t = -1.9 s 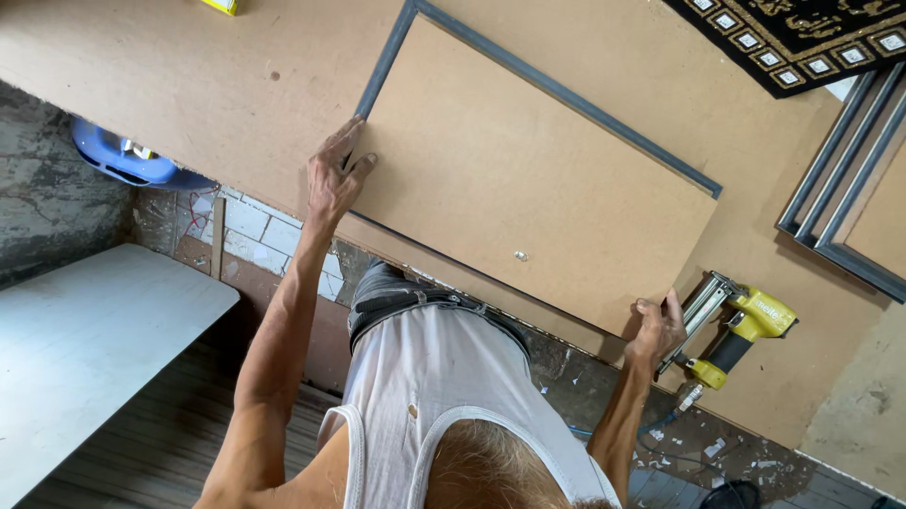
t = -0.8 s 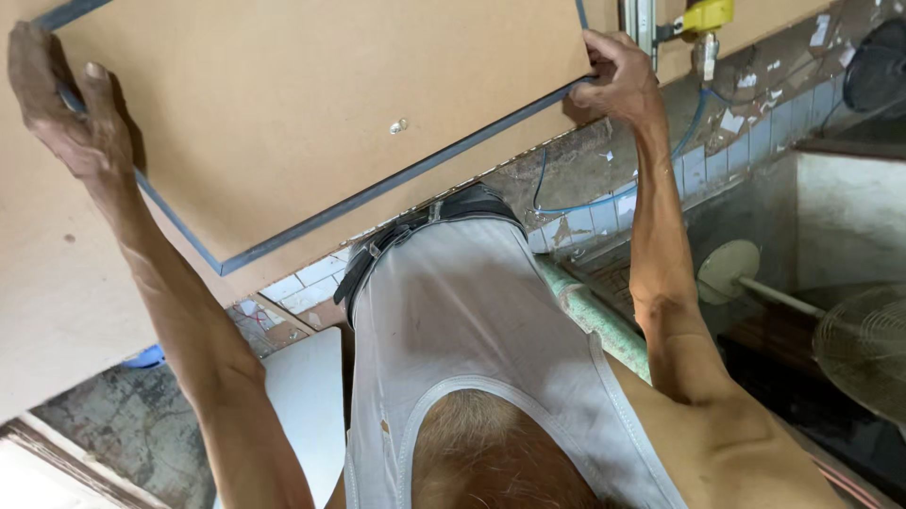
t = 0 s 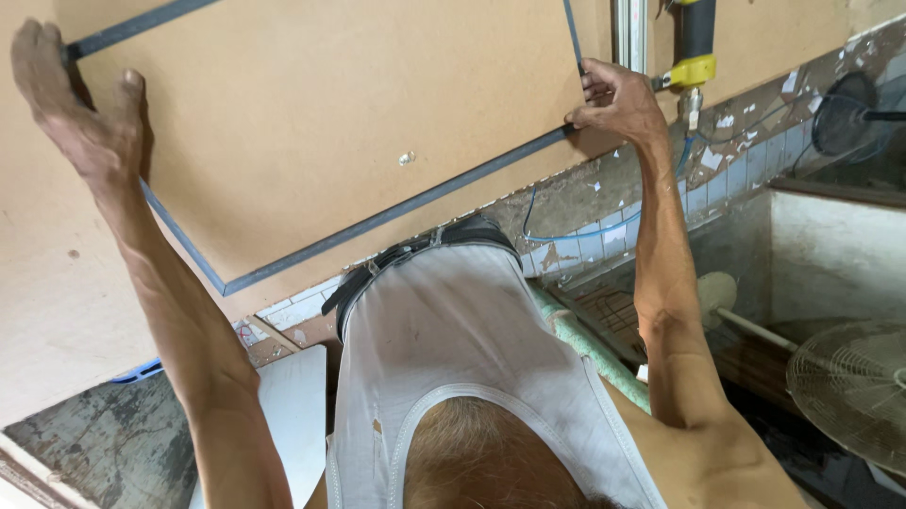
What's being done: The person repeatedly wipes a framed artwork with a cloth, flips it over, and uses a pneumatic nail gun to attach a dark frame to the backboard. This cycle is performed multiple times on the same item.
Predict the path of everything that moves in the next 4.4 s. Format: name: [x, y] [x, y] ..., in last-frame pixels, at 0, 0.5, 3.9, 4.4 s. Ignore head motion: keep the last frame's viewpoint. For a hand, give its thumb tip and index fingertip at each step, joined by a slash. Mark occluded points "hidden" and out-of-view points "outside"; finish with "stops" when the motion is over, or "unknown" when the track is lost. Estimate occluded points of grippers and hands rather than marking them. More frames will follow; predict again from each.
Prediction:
tan backboard panel with metal hanger: [347, 113] [343, 87] [342, 119] [342, 119]
yellow pneumatic nail gun: [679, 35] [679, 35] outside outside
left hand: [132, 94]/[69, 44] [289, 257]/[197, 245] unknown
right hand: [568, 117]/[582, 58] outside [651, 31]/outside [673, 30]/[667, 1]

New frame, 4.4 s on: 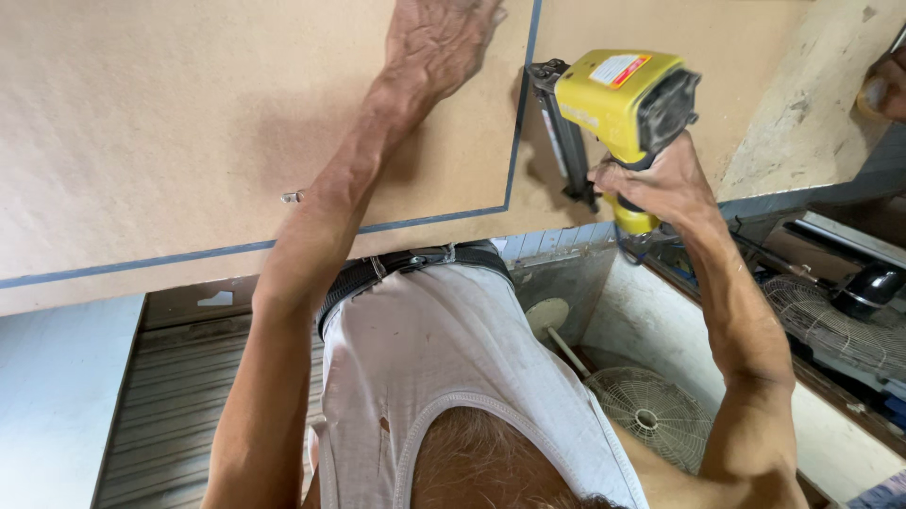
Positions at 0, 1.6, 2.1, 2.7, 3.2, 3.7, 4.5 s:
yellow pneumatic nail gun: [616, 127] outside [341, 22] outside outside outside outside
right hand: [600, 172]/[605, 140] [374, 43]/outside [380, 70]/[365, 13] [104, 7]/outside [87, 5]/outside [56, 24]/outside outside

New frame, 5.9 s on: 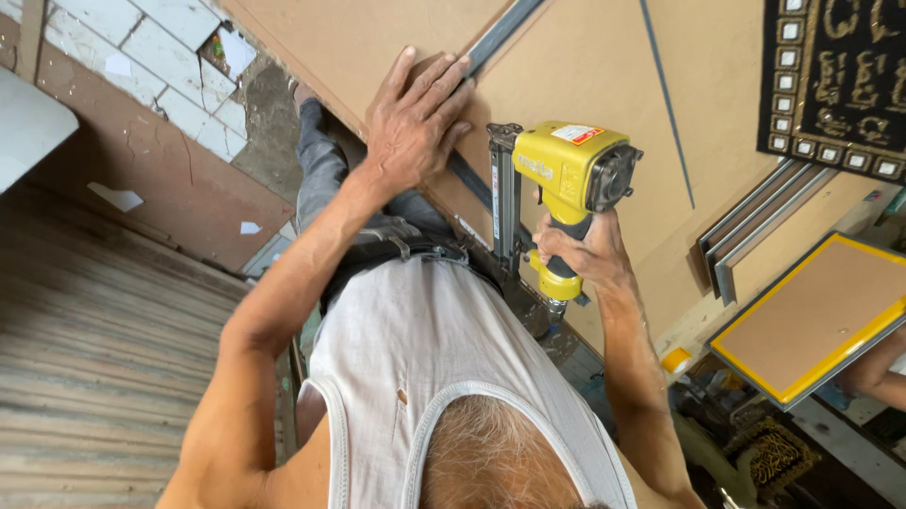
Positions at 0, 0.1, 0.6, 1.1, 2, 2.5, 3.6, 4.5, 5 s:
tan backboard panel with metal hanger: [587, 120] [587, 120] [587, 120] [587, 120] [587, 120] [587, 120] [587, 120] [611, 293] [707, 385]
dark rectangular picture frame: [580, 120] [580, 120] [580, 120] [580, 120] [580, 120] [580, 120] [580, 120] [607, 289] [709, 390]
yellow pneumatic nail gun: [559, 195] [550, 218] [534, 235] [562, 268] [572, 318] [587, 350] [623, 311] [641, 303] [641, 303]
left hand: [466, 127]/[474, 81] [455, 157]/[477, 116] [441, 154]/[470, 137] [454, 167]/[482, 148] [502, 224]/[529, 209] [536, 270]/[562, 262] [505, 196]/[532, 165] [624, 116]/[608, 101] [787, 293]/[830, 282]
right hand: [541, 235]/[542, 197] [530, 262]/[532, 224] [509, 273]/[515, 270] [534, 298]/[541, 270] [548, 341]/[554, 314] [561, 365]/[567, 344] [623, 311]/[627, 304] [512, 373]/[514, 364] [503, 387]/[497, 389]

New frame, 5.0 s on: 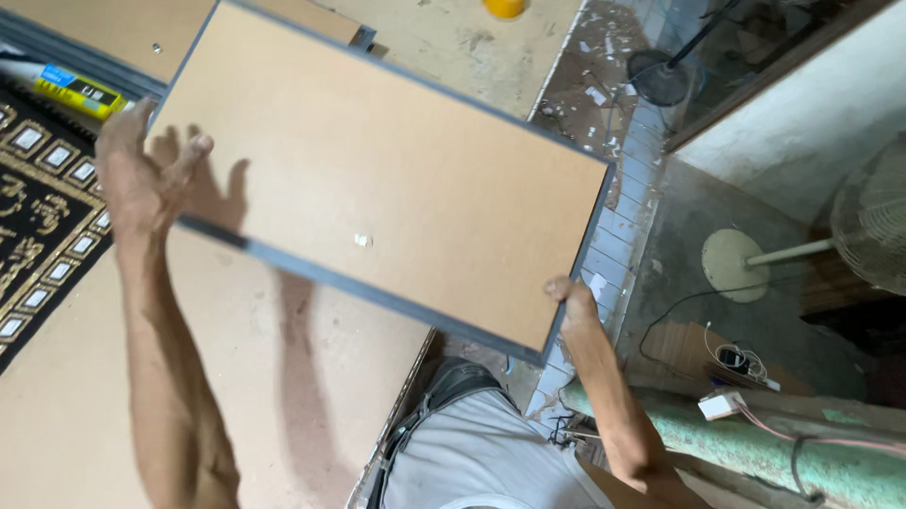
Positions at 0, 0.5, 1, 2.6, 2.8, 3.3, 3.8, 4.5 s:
tan backboard panel with metal hanger: [382, 173] [303, 38] [260, 35] [22, 383] [22, 383] [22, 383] hidden hidden
dark rectangular picture frame: [382, 177] [301, 40] [250, 45] [90, 316] [90, 316] [90, 316] [90, 316] hidden
dark picture frame with glass and white liner: hidden hidden hidden outside outside [222, 415] [192, 464] [192, 464]
plaid cloth: hidden hidden outside outside outside outside outside [310, 314]
left hand: [210, 138]/[156, 99] [321, 404]/[297, 391] [349, 429]/[332, 421] unknown
right hand: [560, 286]/[564, 293] [344, 62]/[351, 64] [303, 62]/[311, 77] outside [82, 508]/[41, 463] [325, 383]/[317, 364] [286, 473]/[263, 428] [294, 378]/[297, 336]

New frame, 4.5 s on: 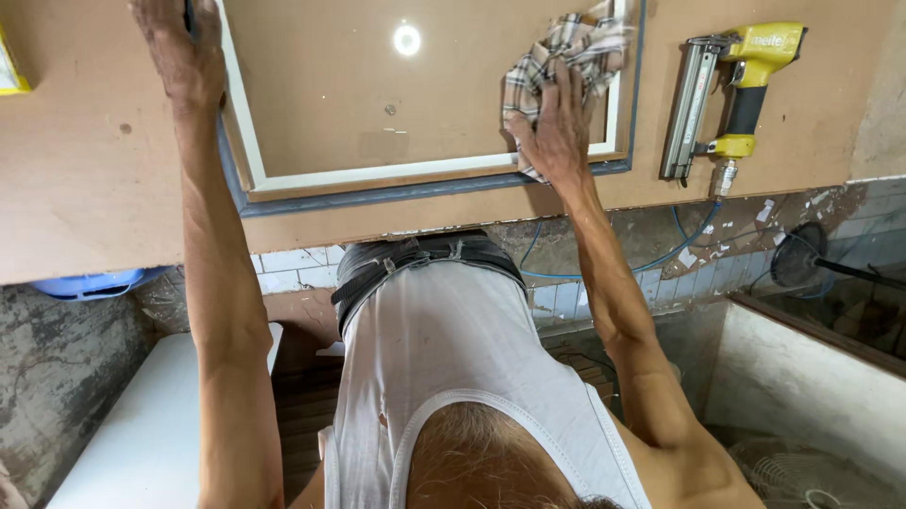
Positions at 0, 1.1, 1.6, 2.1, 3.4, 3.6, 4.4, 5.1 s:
plaid cloth: [559, 82] [304, 118] [308, 140] [329, 65] [393, 72] [285, 94] [558, 51] [231, 39]
right hand: [513, 110]/[542, 84] [276, 153]/[266, 87] [352, 177]/[314, 168] [317, 93]/[320, 24] [384, 110]/[366, 36] [261, 133]/[251, 65] [503, 87]/[543, 26] [359, 43]/[334, 3]

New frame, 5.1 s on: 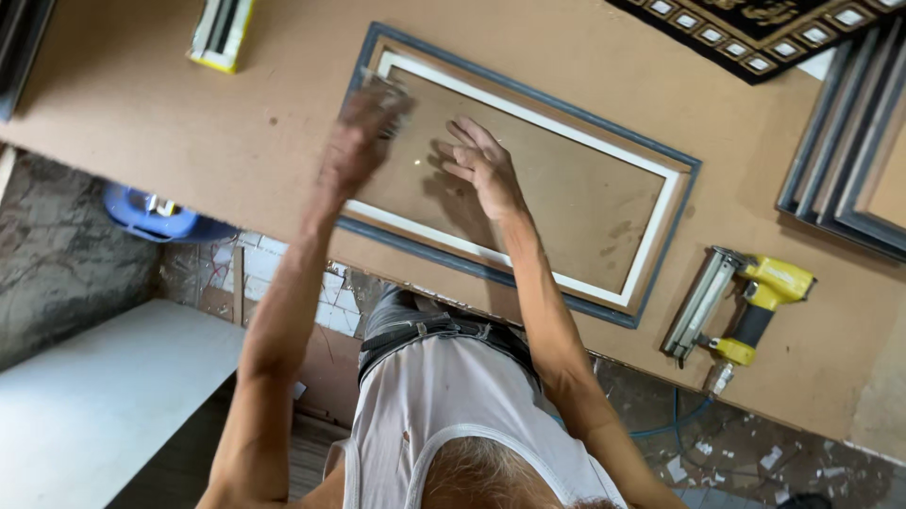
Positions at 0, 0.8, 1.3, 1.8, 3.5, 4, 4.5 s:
plaid cloth: [379, 106] outside stops
black and gold calligraphy panel with tan back: [764, 25] outside [611, 62] [530, 149] [484, 204] [469, 206] [492, 189]
left hand: [380, 124]/[406, 100] outside outside [349, 133]/[347, 105] [390, 77]/[398, 56] unknown

